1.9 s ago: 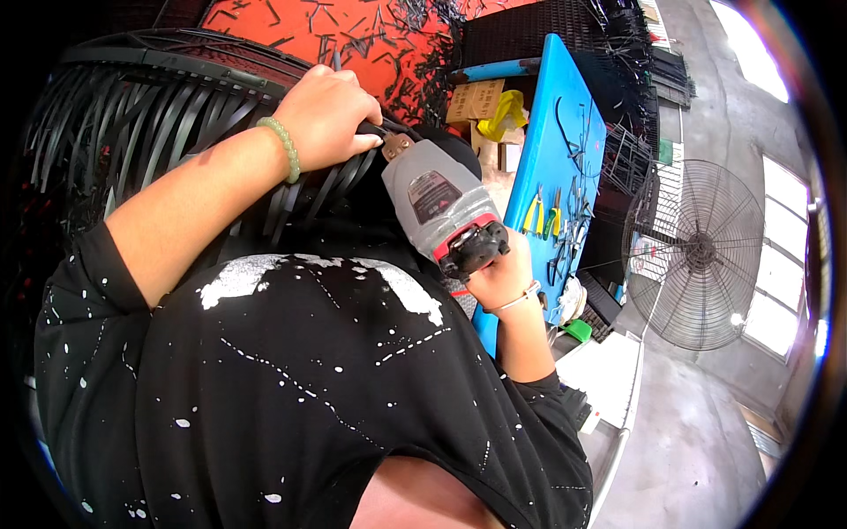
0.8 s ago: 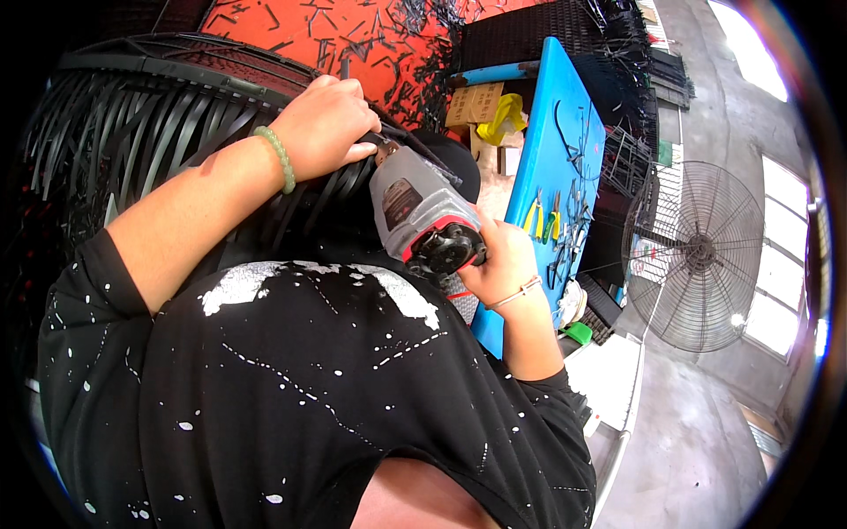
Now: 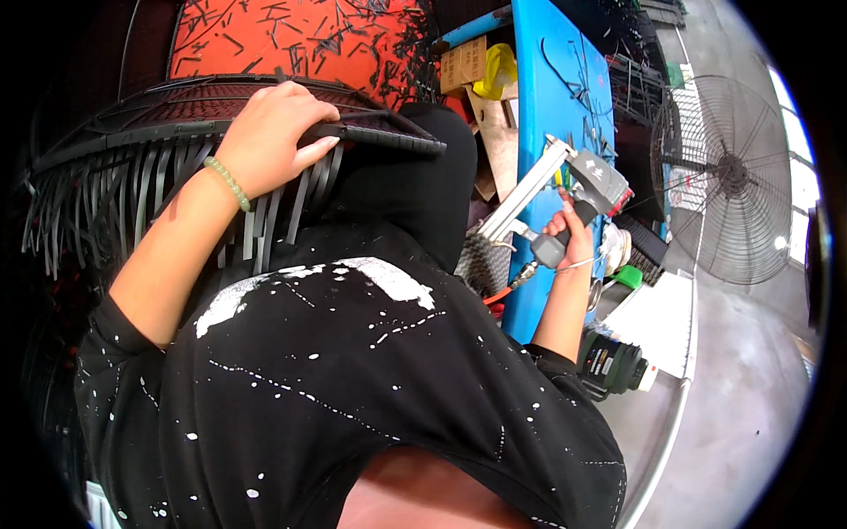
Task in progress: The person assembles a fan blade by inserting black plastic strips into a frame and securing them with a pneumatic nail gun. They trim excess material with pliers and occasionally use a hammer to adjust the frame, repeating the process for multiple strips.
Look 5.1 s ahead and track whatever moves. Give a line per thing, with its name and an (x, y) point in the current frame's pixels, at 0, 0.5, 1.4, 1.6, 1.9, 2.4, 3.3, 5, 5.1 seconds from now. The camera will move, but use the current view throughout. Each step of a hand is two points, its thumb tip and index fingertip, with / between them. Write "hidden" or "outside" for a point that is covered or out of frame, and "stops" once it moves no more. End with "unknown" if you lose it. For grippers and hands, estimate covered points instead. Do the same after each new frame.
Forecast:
grey pneumatic nail gun: (566, 198) (548, 240) (565, 236) stops
black woven metal frame: (212, 116) (211, 107) (223, 107) (206, 107) (202, 105) (192, 106) (182, 117) (194, 111) (196, 109)
black plastic strip: (331, 172) (331, 172) (378, 136) (378, 128) (404, 151) (342, 88) (342, 101) (327, 126) (329, 125)
left hand: (325, 142)/(328, 117) (323, 155)/(348, 111) (387, 150)/(399, 143) (392, 110)/(387, 144) (418, 150)/(400, 187) (361, 27)/(369, 41) (319, 145)/(318, 85) (320, 154)/(326, 141) (320, 154)/(326, 141)
right hand: (565, 203)/(560, 192) (563, 236)/(545, 238) (353, 155)/(361, 119) (346, 155)/(360, 133) (359, 144)/(362, 125) (373, 119)/(374, 96) (346, 85)/(346, 78) (337, 143)/(335, 119) (336, 143)/(335, 119)

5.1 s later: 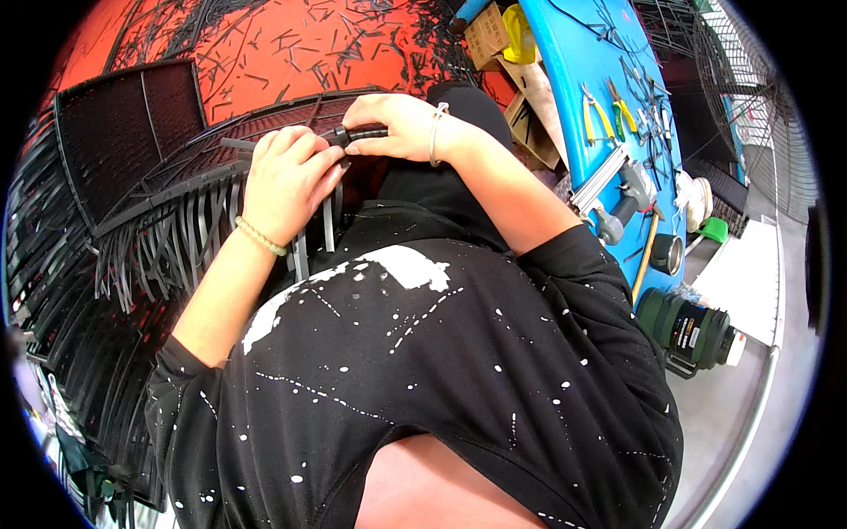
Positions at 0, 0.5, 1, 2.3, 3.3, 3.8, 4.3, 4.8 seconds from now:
grey pneumatic nail gun: (621, 192) (621, 192) (621, 192) (621, 192) (621, 191) (352, 202) (265, 242) (265, 230)
black woven metal frame: (218, 159) (216, 156) (220, 153) (216, 153) (200, 174) (193, 177) (188, 185) (194, 178)
black plastic strip: (339, 138) (333, 145) (334, 156) (325, 123) hidden hidden (348, 136) (352, 132)
left hand: (335, 167)/(335, 154) (338, 173)/(339, 161) (338, 167)/(336, 169) (331, 116)/(320, 132) (340, 110)/(327, 124) stops
right hand: (352, 151)/(347, 129) (346, 152)/(338, 130) (344, 151)/(338, 134) (413, 154)/(415, 111) (638, 185)/(628, 180) (496, 209)/(481, 159) (475, 217)/(429, 164) (479, 205)/(454, 159)

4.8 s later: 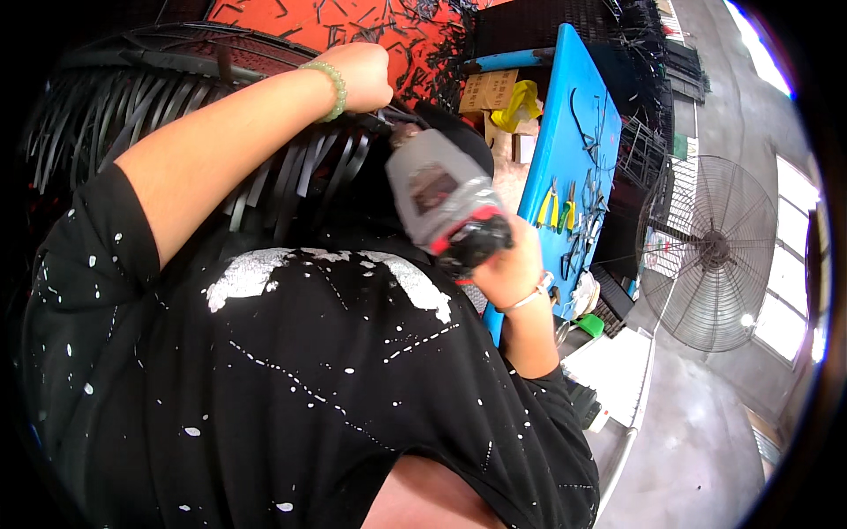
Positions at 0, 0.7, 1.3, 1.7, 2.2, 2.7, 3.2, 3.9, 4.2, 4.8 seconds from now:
grey pneumatic nail gun: (445, 198) (553, 274) (572, 270) stops
yellow-handled cutting pliers: (548, 202) (548, 202) (554, 195) (538, 168) (423, 139) (437, 131) (546, 179) (546, 200) stops
black woven metal frame: (212, 56) (268, 51) (268, 51) (268, 51) (268, 51) (268, 51) (248, 55) (251, 58) (252, 50) (242, 53)
black plastic strip: hidden hidden hidden hidden hidden hidden (423, 180) (423, 180) (423, 180) (419, 134)
left hand: (380, 87)/(363, 94) (393, 77)/(372, 95) (388, 43)/(371, 96) (399, 45)/(381, 98) (402, 47)/(382, 96) (395, 33)/outside (342, 127)/(406, 99) (351, 161)/(327, 142) (299, 200)/(344, 148) (389, 133)/(392, 129)
right hand: (466, 243)/(471, 197) (547, 279)/(537, 269) (539, 198)/(559, 216) (512, 182)/(545, 177) (428, 166)/(451, 130) (429, 157)/(461, 135) (520, 184)/(551, 189) (437, 151)/(468, 119) (372, 135)/(393, 116) (368, 140)/(382, 119)

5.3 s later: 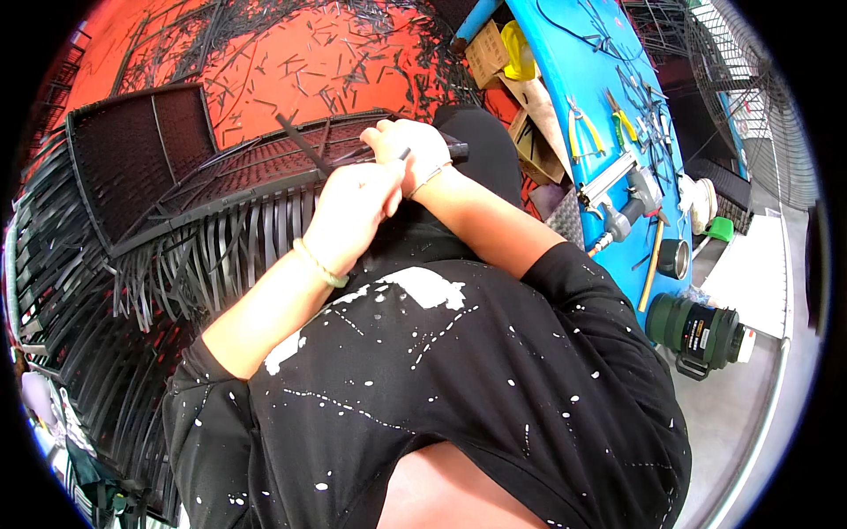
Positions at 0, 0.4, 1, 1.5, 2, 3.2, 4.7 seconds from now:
black woven metal frame: (232, 172) (232, 181) (227, 186) (224, 188) (226, 186) (231, 187) (218, 181)
black plastic strip: (401, 156) (344, 132) (351, 136) (355, 139) (347, 154) (342, 176) (350, 146)
left hand: (401, 161)/(389, 209) (352, 104)/(377, 135) (350, 180)/(325, 131) (353, 194)/(330, 146) (348, 194)/(327, 149) (338, 202)/(339, 190) (340, 147)/(324, 159)
right hand: (371, 158)/(376, 145) (363, 182)/(367, 158) (361, 116)/(352, 103) (351, 120)/(351, 122) (347, 149)/(343, 148) (359, 180)/(348, 154) (356, 180)/(351, 161)

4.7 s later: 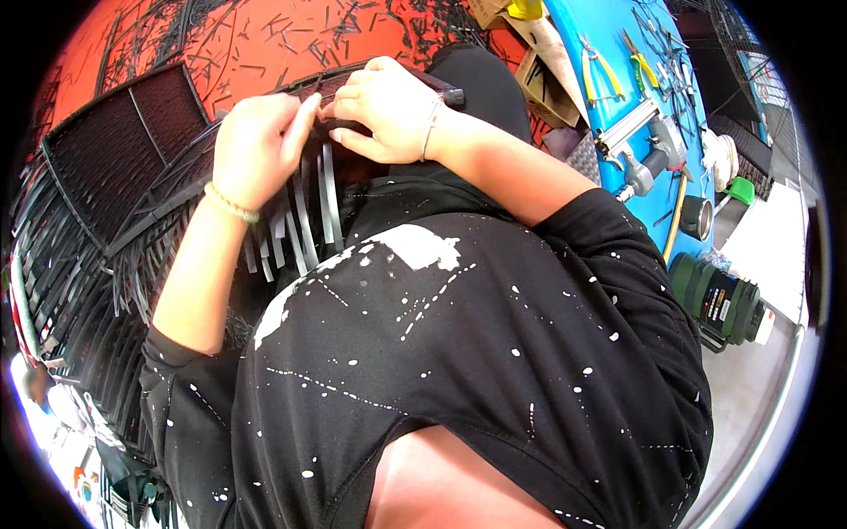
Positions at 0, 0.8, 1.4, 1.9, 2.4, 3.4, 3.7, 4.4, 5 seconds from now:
grey pneumatic nail gun: (647, 145) (647, 145) (647, 145) (646, 146) (647, 137) (404, 173) (396, 176) (555, 50) (649, 159)
black woven metal frame: (196, 161) (201, 161) (206, 160) (321, 105) (213, 168) (183, 192) (177, 196) (171, 203) (190, 173)
black plastic strip: (318, 103) (318, 105) (318, 110) (311, 113) (315, 114) (346, 107) (346, 107) (340, 109) (324, 113)
left hand: (313, 105)/(298, 120) (321, 88)/(313, 116) (321, 89)/(315, 114) (316, 90)/(312, 118) (319, 92)/(314, 116) (331, 81)/(325, 102) (331, 82)/(325, 101) (330, 85)/(324, 109) (321, 90)/(319, 116)
right hand: (339, 137)/(332, 117) (327, 146)/(339, 116) (348, 139)/(349, 108) (659, 154)/(667, 171) (663, 133)/(649, 136) (476, 208)/(434, 140) (468, 203)/(425, 144) (549, 137)/(549, 103) (665, 156)/(648, 151)

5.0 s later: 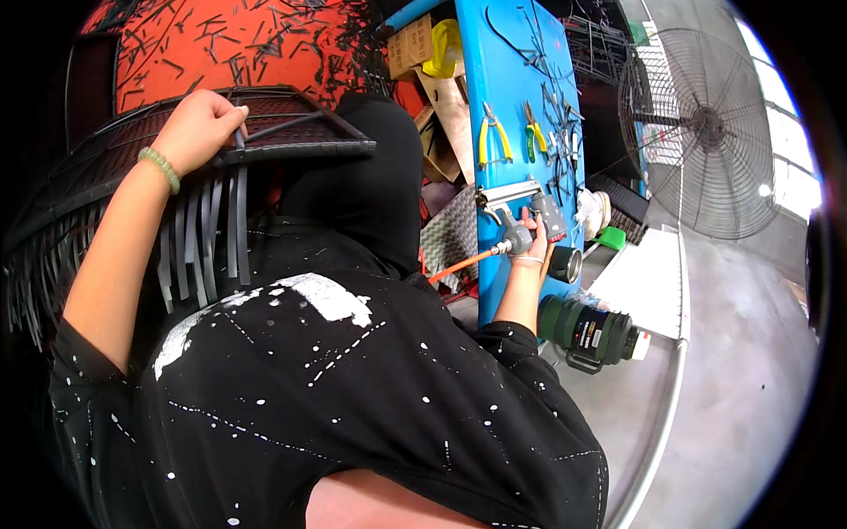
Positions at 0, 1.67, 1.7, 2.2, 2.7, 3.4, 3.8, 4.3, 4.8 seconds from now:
yellow-handled cutting pliers: (492, 134) (282, 141) (281, 140) (422, 75) (503, 127) (502, 138) stops
black woven metal frame: (132, 148) (132, 148) (132, 148) (132, 148) (132, 148) (120, 156) (122, 150) (91, 180) (90, 180)
black plastic strip: (242, 225) (242, 225) (242, 225) (242, 225) (242, 225) (252, 154) (286, 165) (243, 109) (252, 115)
left hand: (245, 110)/(233, 137) (224, 75)/(236, 113) (223, 73)/(236, 110) (193, 73)/(205, 56) (214, 192)/(230, 168) (258, 132)/(276, 171) (303, 165)/(283, 229) (264, 37)/(289, 65) (225, 145)/(215, 103)
right hand: (540, 212)/(524, 207) (310, 154)/(308, 109) (309, 153)/(308, 109) (387, 98)/(433, 72) (486, 117)/(529, 118) (261, 159)/(266, 143) (268, 147)/(272, 133) (263, 135)/(255, 119) (267, 89)/(258, 76)

